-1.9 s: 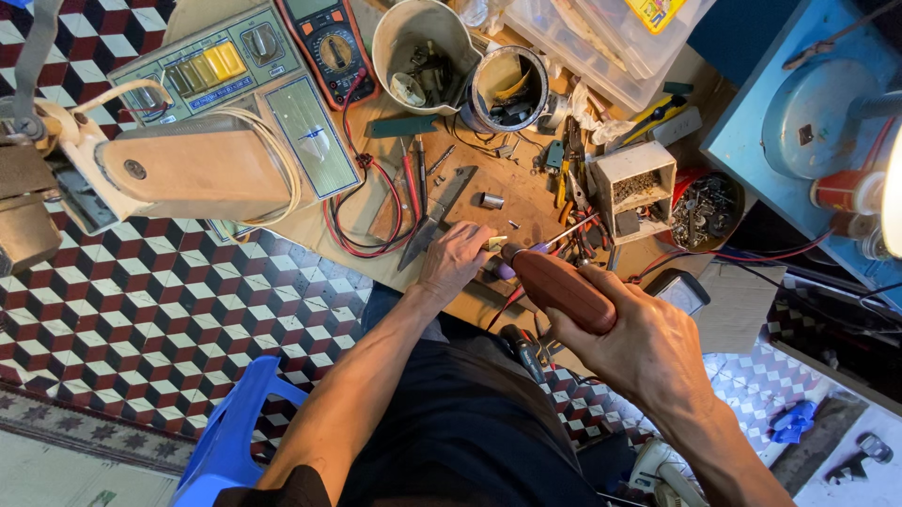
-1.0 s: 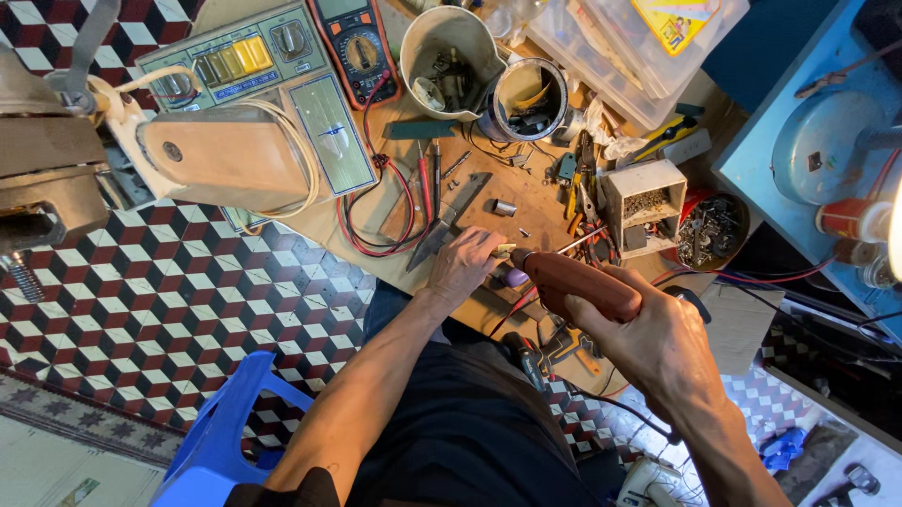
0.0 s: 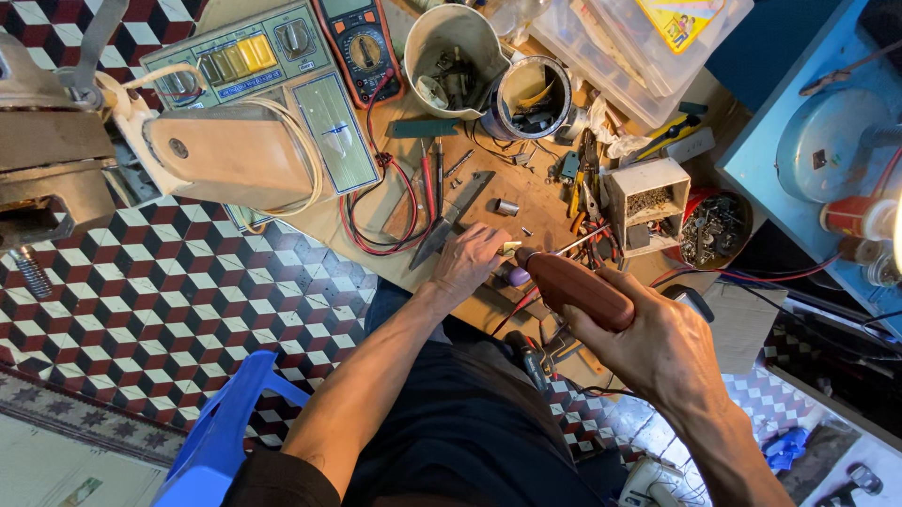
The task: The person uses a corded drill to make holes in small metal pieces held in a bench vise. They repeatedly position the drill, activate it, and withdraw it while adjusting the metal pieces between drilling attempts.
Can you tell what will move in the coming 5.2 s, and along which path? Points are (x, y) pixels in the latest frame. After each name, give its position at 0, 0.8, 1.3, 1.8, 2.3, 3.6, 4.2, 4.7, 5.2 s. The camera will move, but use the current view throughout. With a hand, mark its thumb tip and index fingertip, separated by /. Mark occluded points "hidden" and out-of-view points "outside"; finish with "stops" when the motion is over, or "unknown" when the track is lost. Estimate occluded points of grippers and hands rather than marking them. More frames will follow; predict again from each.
orange corded drill: (578, 290) (579, 287) (586, 283) (585, 283) (663, 318) (612, 416) (606, 381) (593, 359) (588, 359)
small brass metal block: (509, 248) (508, 249) (510, 248) (511, 249) (514, 249) (537, 266) (508, 241) stops
left hand: (494, 254)/(503, 241) (494, 256)/(501, 242) (497, 256)/(501, 243) (497, 255)/(502, 243) (499, 256)/(505, 241) (637, 303)/(610, 320) (512, 243)/(499, 222) (495, 249)/(501, 223) (498, 252)/(505, 228)
right hand: (568, 316)/(603, 271) (571, 306)/(603, 272) (579, 299)/(603, 271) (577, 300)/(606, 267) (669, 342)/(690, 306) (636, 445)/(620, 402) (622, 401)/(615, 378) (589, 383)/(606, 352) (591, 382)/(607, 356)

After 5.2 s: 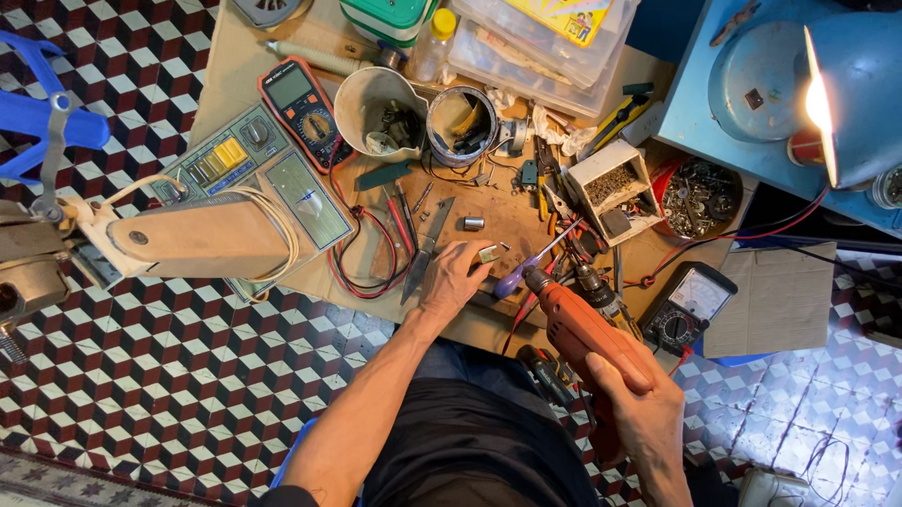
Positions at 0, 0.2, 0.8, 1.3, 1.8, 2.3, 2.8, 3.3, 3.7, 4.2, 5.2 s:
orange corded drill: (592, 338) (583, 330) (569, 318) (561, 308) (561, 286) (566, 263) (571, 264) (573, 257) (586, 256) (545, 266) (660, 347)
small brass metal block: (489, 253) (492, 252) (492, 253) (492, 251) (496, 253) (496, 252) (498, 255) (498, 255) (497, 253) (496, 260) (522, 223)
left hand: (489, 265)/(488, 242) (494, 264)/(488, 244) (494, 265)/(493, 243) (494, 265)/(493, 241) (498, 268)/(499, 243) (495, 269)/(501, 246) (501, 267)/(502, 245) (496, 267)/(500, 244) (496, 266)/(499, 245) (498, 270)/(504, 247) (511, 208)/(510, 216)
right hand: (596, 358)/(614, 332) (584, 356)/(605, 327) (567, 340)/(589, 310) (557, 336)/(582, 299) (554, 314)/(579, 274) (559, 270)/(573, 251) (560, 268)/(581, 258) (565, 257)/(580, 243) (576, 253)/(596, 247) (553, 298)/(538, 244) (736, 365)/(674, 326)

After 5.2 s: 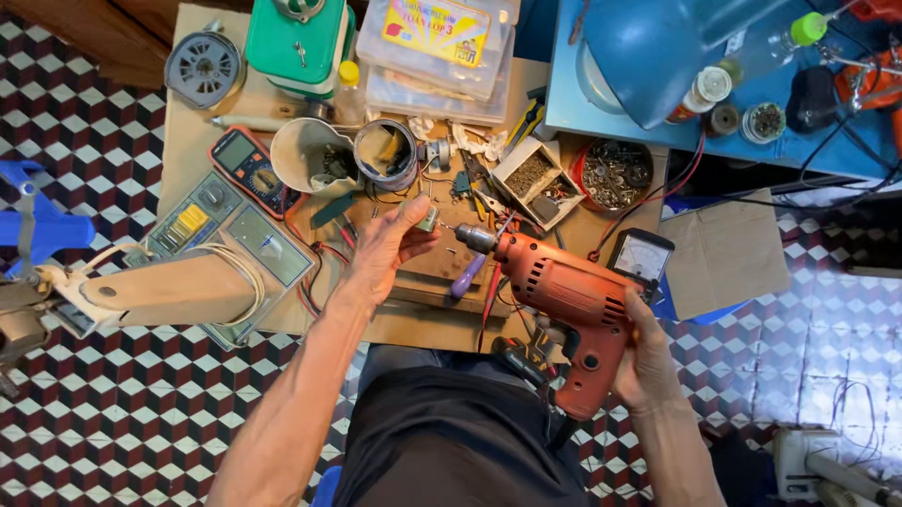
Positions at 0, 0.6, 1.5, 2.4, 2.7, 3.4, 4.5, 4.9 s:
orange corded drill: (571, 299) (570, 305) (560, 274) (566, 269) (566, 274) (562, 273) (555, 278) (557, 281)
small brass metal block: (426, 218) (437, 204) (456, 175) (459, 174) (457, 175) (458, 178) (459, 184) (455, 169)
left hand: (416, 209)/(425, 218) (427, 188)/(434, 197) (454, 159)/(456, 172) (454, 158)/(456, 173) (455, 162)/(456, 175) (453, 164)/(457, 179) (457, 167)/(460, 190) (443, 153)/(456, 171)
right hand: (628, 294)/(584, 279) (627, 306)/(582, 289) (601, 280)/(574, 273) (600, 273)/(573, 268) (596, 277)/(572, 272) (590, 282)/(570, 278) (553, 318)/(586, 268) (571, 307)/(587, 288)

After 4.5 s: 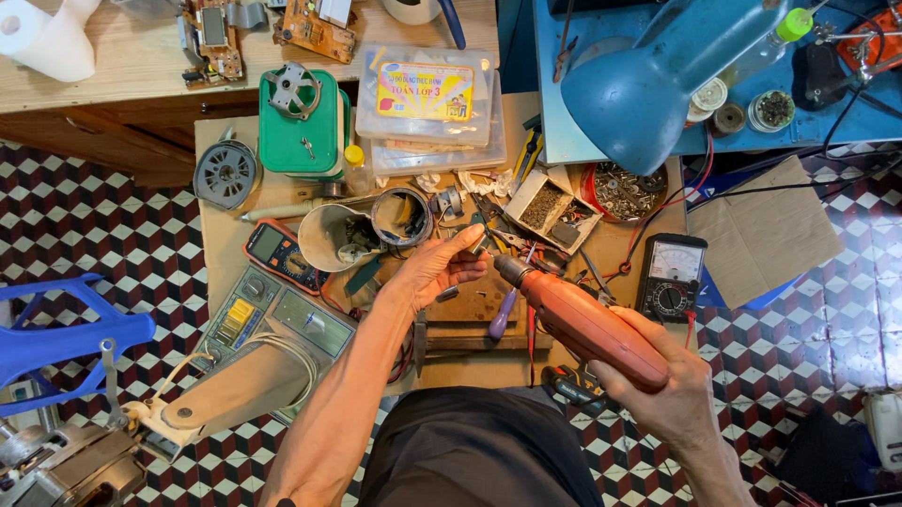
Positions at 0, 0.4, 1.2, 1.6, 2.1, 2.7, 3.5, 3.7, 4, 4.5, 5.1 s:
orange corded drill: (592, 327) (595, 324) (629, 337) (635, 337) (616, 330) (523, 353) (542, 362) (542, 361) (542, 342) (533, 334) (541, 334)
small brass metal block: (478, 244) (471, 232) (471, 233) (481, 242) (472, 289) (460, 329) (467, 322) (473, 322) (481, 318) stops
left hand: (472, 230)/(480, 246) (455, 221)/(472, 231) (457, 215)/(483, 229) (483, 237)/(486, 233) (480, 296)/(473, 275) (464, 343)/(453, 305) (473, 335)/(451, 305) (470, 333)/(472, 310) (480, 328)/(479, 308) stops
right hand: (599, 368)/(621, 310) (615, 352)/(628, 322) (670, 347)/(643, 330) (681, 352)/(642, 330) (644, 354)/(623, 331) (523, 373)/(546, 339) (544, 384)/(563, 357) (542, 378)/(561, 353) (539, 360)/(558, 338) (532, 342)/(547, 329) (543, 358)/(560, 320)

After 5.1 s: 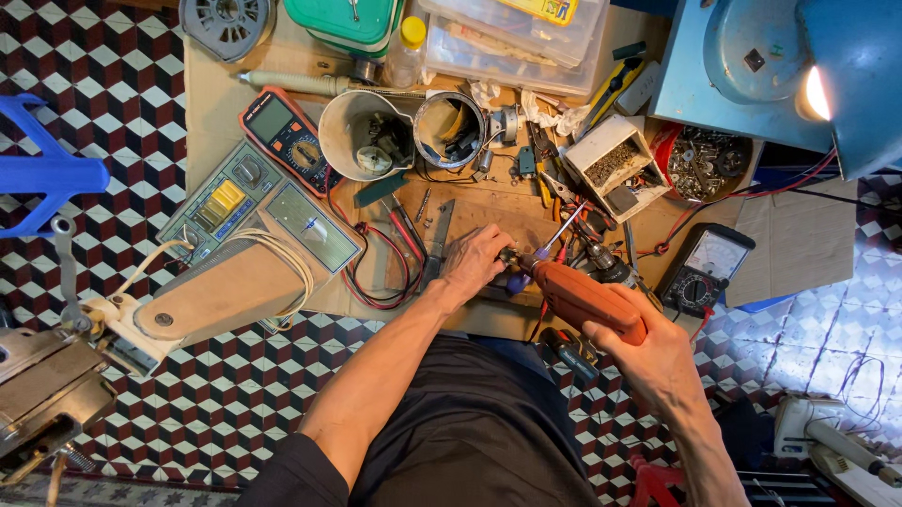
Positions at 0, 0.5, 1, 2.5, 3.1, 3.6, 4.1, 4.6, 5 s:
orange corded drill: (586, 300) (614, 335) (583, 325) (563, 298) (577, 287) (588, 293) (575, 290) (575, 283) (575, 282)
small brass metal block: (507, 256) (491, 237) (489, 246) (486, 253) (498, 252) stops
left hand: (501, 266)/(509, 247) (493, 241)/(500, 243) (480, 235)/(495, 257) (482, 270)/(474, 234) (487, 263)/(497, 243) stops
right hand: (588, 327)/(608, 289) (633, 358)/(627, 335) (589, 352)/(606, 315) (561, 325)/(586, 287) (577, 300)/(598, 286) (599, 295)/(598, 283) (577, 303)/(597, 288) (571, 290)/(589, 271) (571, 288)/(587, 271)

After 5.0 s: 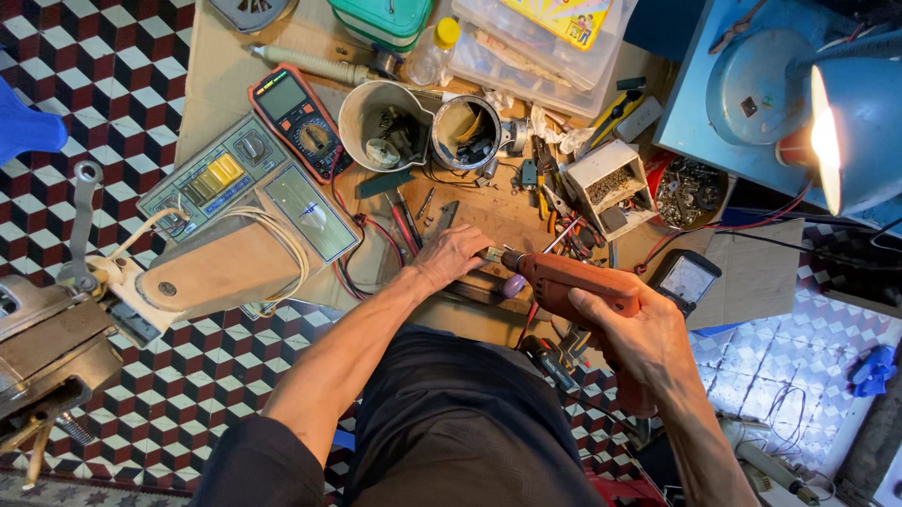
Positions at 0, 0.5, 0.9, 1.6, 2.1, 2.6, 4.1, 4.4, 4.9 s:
orange corded drill: (581, 292) (584, 286) (584, 286) (582, 283) (623, 311) (655, 364) (608, 308) stops
small brass metal block: (492, 253) (493, 254) (494, 254) (493, 254) (492, 253) (481, 258) (442, 250) (456, 246) (546, 248)
tiny silver pin: (508, 247) (508, 247) (508, 247) (508, 247) (508, 247) (508, 247) (508, 247) (503, 246) (572, 252)
left hand: (487, 262)/(496, 243) (484, 263)/(495, 242) (483, 264)/(493, 244) (479, 263)/(489, 245) (476, 268)/(485, 247) (491, 272)/(482, 245) (437, 239)/(443, 252) (445, 234)/(458, 250) (541, 264)/(543, 220)
right hand: (580, 297)/(590, 282) (586, 285)/(594, 286) (583, 285)/(594, 283) (578, 281)/(589, 279) (633, 310)/(633, 302) (685, 377)/(662, 357) (533, 288)/(546, 271) (502, 258)/(511, 247) (581, 258)/(584, 247)

